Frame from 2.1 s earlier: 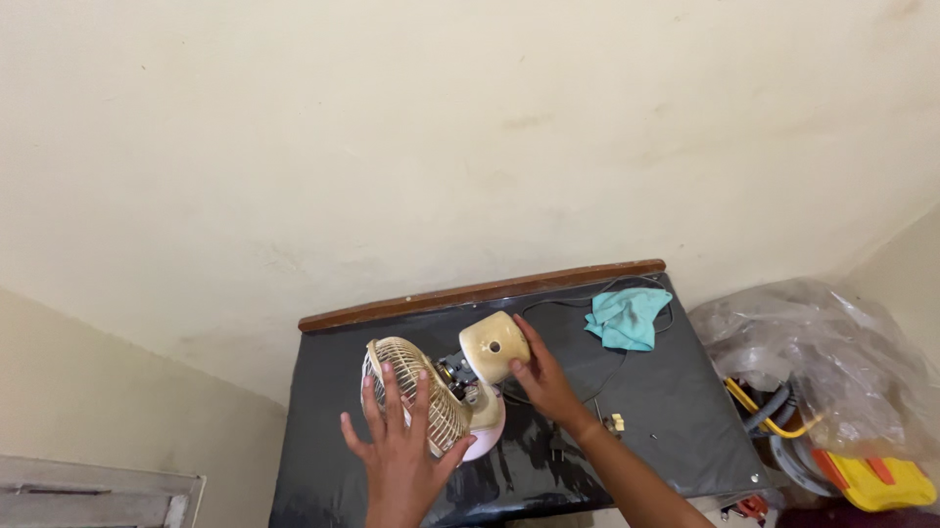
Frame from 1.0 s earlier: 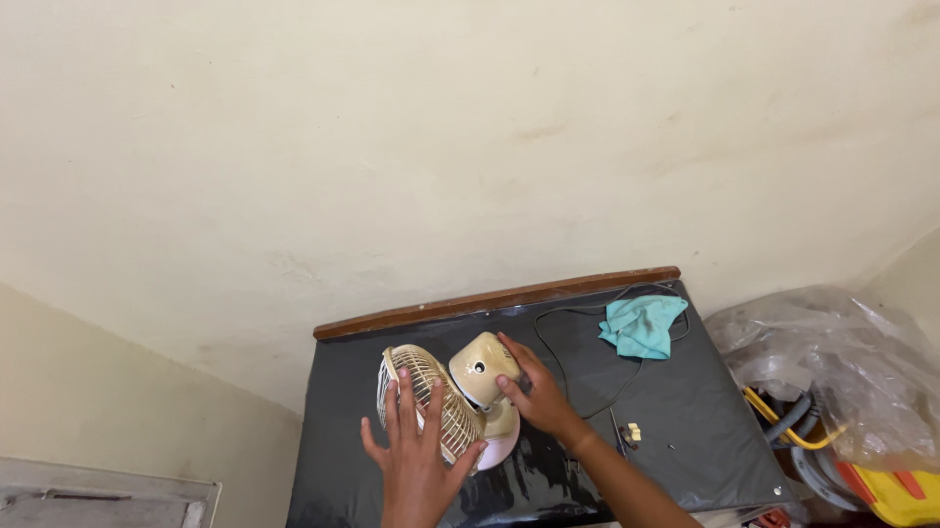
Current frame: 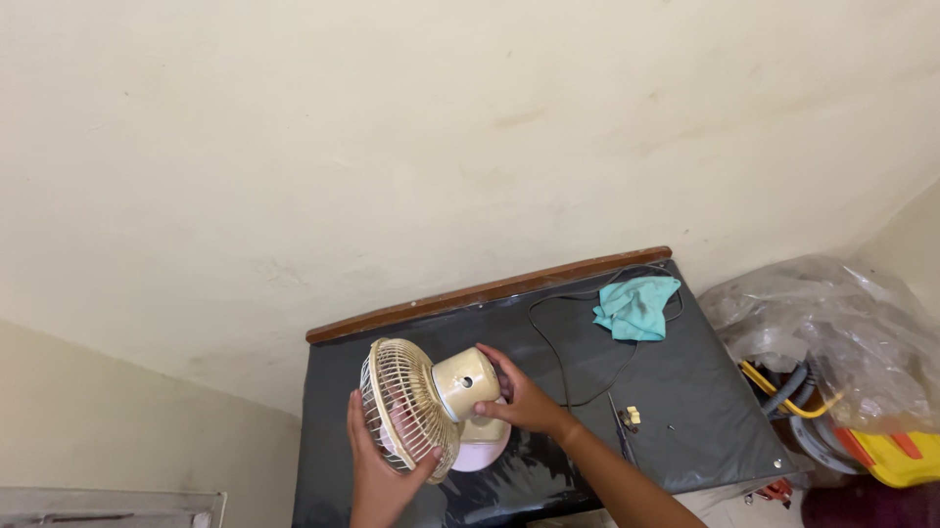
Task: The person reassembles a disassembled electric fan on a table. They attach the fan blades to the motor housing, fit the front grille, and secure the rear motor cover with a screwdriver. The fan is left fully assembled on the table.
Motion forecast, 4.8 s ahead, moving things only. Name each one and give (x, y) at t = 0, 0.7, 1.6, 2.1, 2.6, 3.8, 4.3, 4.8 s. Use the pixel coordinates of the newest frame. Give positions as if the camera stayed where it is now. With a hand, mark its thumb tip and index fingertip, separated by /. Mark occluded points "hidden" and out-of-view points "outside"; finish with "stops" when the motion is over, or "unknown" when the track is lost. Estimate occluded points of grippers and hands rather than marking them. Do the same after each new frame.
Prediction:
cream table fan with wire grille and pink base: (423, 406) (410, 408) (406, 410) (397, 408) stops
cream rear motor cover: (467, 381) (452, 390) (450, 392) (442, 400) stops
blue-handled screwdriver: (621, 428) (621, 428) (621, 428) (621, 428) (621, 428) hidden (621, 434) (588, 423)
left hand: (438, 450)/(351, 395) (413, 449)/(339, 386) (408, 447)/(340, 385) (387, 453)/(335, 372) (392, 452)/(323, 381) (466, 412)/(427, 386) (460, 417)/(437, 382) (453, 435)/(443, 378)
right hand: (476, 409)/(476, 346) (458, 427)/(461, 354) (449, 427)/(460, 355) (435, 441)/(463, 362) (432, 449)/(461, 366) (575, 425)/(596, 398) (616, 441)/(626, 431) (579, 417)/(574, 400)

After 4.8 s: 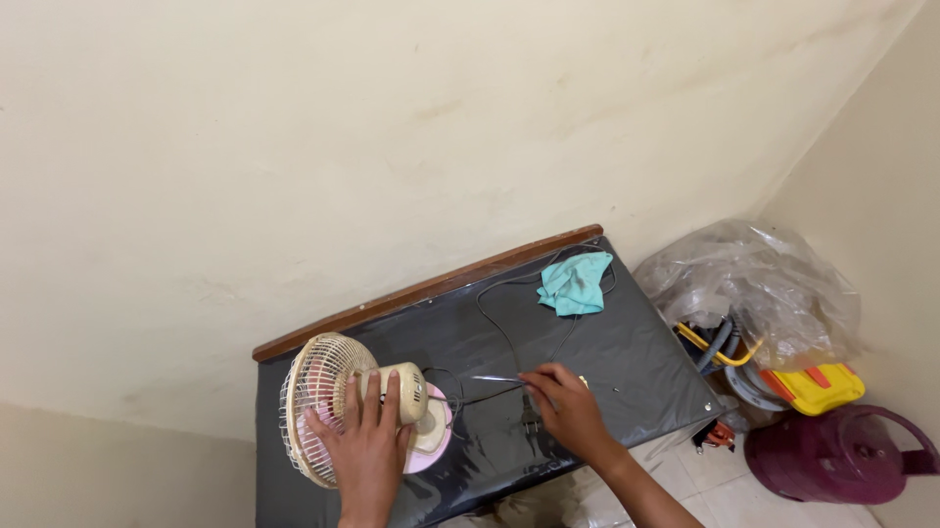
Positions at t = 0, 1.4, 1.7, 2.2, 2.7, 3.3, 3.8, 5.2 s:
blue-handled screwdriver: (517, 378) (463, 377) (464, 374) (461, 380) (465, 376) (462, 377) (458, 378) (453, 371)
left hand: (412, 427)/(395, 372) (401, 432)/(387, 381) (401, 428)/(387, 384) (400, 430)/(388, 381) (402, 428)/(384, 383) (403, 429)/(387, 380) (401, 431)/(387, 381) (358, 418)/(278, 391)
right hand: (529, 390)/(523, 376) (473, 384)/(464, 374) (472, 383)/(462, 374) (479, 392)/(454, 384) (481, 386)/(462, 376) (478, 385)/(457, 378) (465, 395)/(461, 377) (456, 381)/(455, 366)

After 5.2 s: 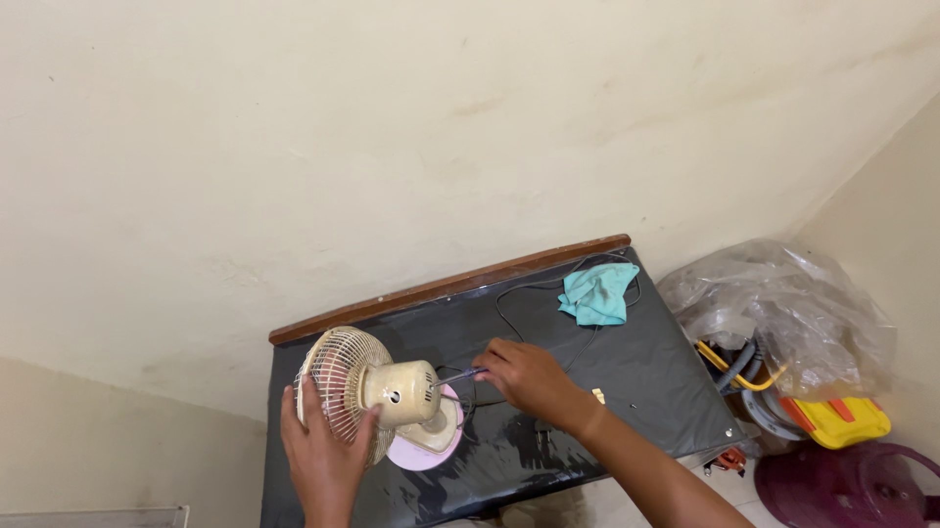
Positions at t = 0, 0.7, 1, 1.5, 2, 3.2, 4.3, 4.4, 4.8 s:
left hand: (379, 408)/(304, 374) (396, 426)/(315, 374) (396, 425)/(317, 375) (394, 424)/(319, 371) stops

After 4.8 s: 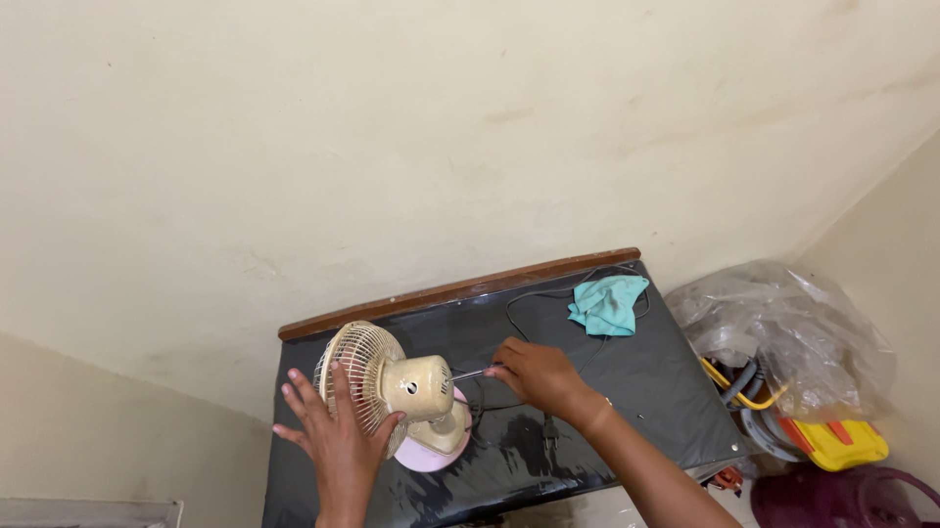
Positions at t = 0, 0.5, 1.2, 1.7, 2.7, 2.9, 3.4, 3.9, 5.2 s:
cream table fan with wire grille and pink base: (376, 393) (376, 393) (375, 393) (374, 394) (373, 398) (373, 398) (373, 398) (373, 398) (397, 401)
blue-handled screwdriver: (491, 371) (491, 370) (491, 373) (492, 382) (581, 380) (592, 381) (592, 381) (602, 386) (602, 386)
left hand: (404, 417)/(336, 361) (404, 416)/(338, 363) (403, 414)/(337, 362) (403, 418)/(336, 368) (543, 453)/(536, 395) (555, 473)/(555, 411) (540, 493)/(533, 428) (510, 500)/(499, 440) (425, 512)/(403, 459)
right hand: (490, 374)/(499, 366) (487, 369)/(495, 365) (489, 374)/(498, 367) (491, 377)/(508, 386) (591, 396)/(589, 379) (605, 399)/(600, 381) (609, 399)/(603, 378) (547, 407)/(544, 384) (440, 420)/(451, 409)

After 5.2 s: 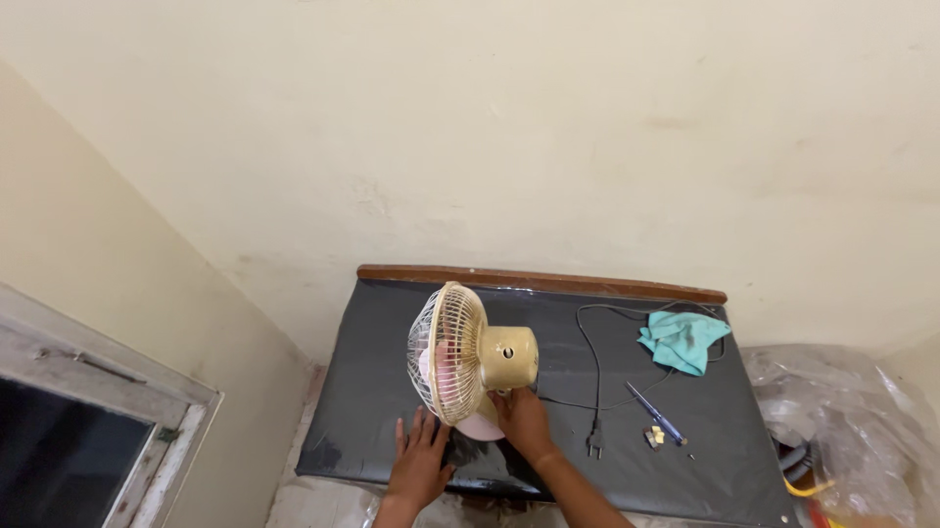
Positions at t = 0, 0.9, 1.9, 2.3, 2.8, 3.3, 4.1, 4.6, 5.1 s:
cream table fan with wire grille and pink base: (464, 359) (485, 367) (520, 372) (521, 364) (522, 361) stops
left hand: (451, 470)/(444, 416) (473, 451)/(464, 405) (509, 458)/(499, 417) (524, 456)/(510, 412) (522, 450)/(511, 414) (522, 449)/(510, 405) (524, 456)/(512, 403) (545, 455)/(536, 405) (617, 481)/(630, 432)
right hand: (491, 392)/(503, 386) (506, 393)/(526, 364) (520, 376)/(524, 361) (529, 366)/(529, 349) (539, 376)/(544, 355) (558, 362)/(531, 363) (558, 365)/(533, 363) (605, 405)/(603, 394) (667, 445)/(662, 426)

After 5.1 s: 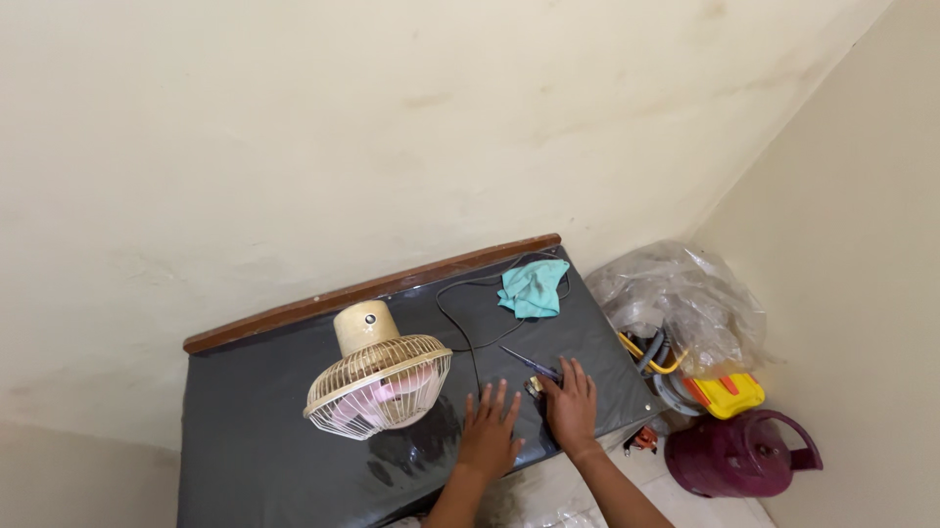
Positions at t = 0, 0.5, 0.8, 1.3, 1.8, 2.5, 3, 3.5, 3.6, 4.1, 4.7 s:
small cream switch button piece: (536, 383) (532, 377) (476, 388) hidden hidden hidden hidden hidden hidden hidden hidden
left hand: (521, 442)/(517, 393) (513, 449)/(507, 400) (481, 444)/(467, 399) (432, 449)/(410, 411) (412, 455)/(388, 422) (405, 454)/(384, 419) (408, 451)/(392, 418) (404, 475)/(381, 434) (394, 479)/(365, 440) (396, 475)/(366, 434) (365, 469)/(326, 434)
right hand: (549, 389)/(541, 375) (539, 381)/(538, 372) (486, 393)/(482, 385) (439, 402)/(434, 388) (423, 399)/(419, 390) (412, 407)/(409, 394) (415, 414)/(411, 403) (420, 433)/(427, 417) (425, 437)/(435, 408) (426, 446)/(441, 401) (408, 463)/(418, 416)

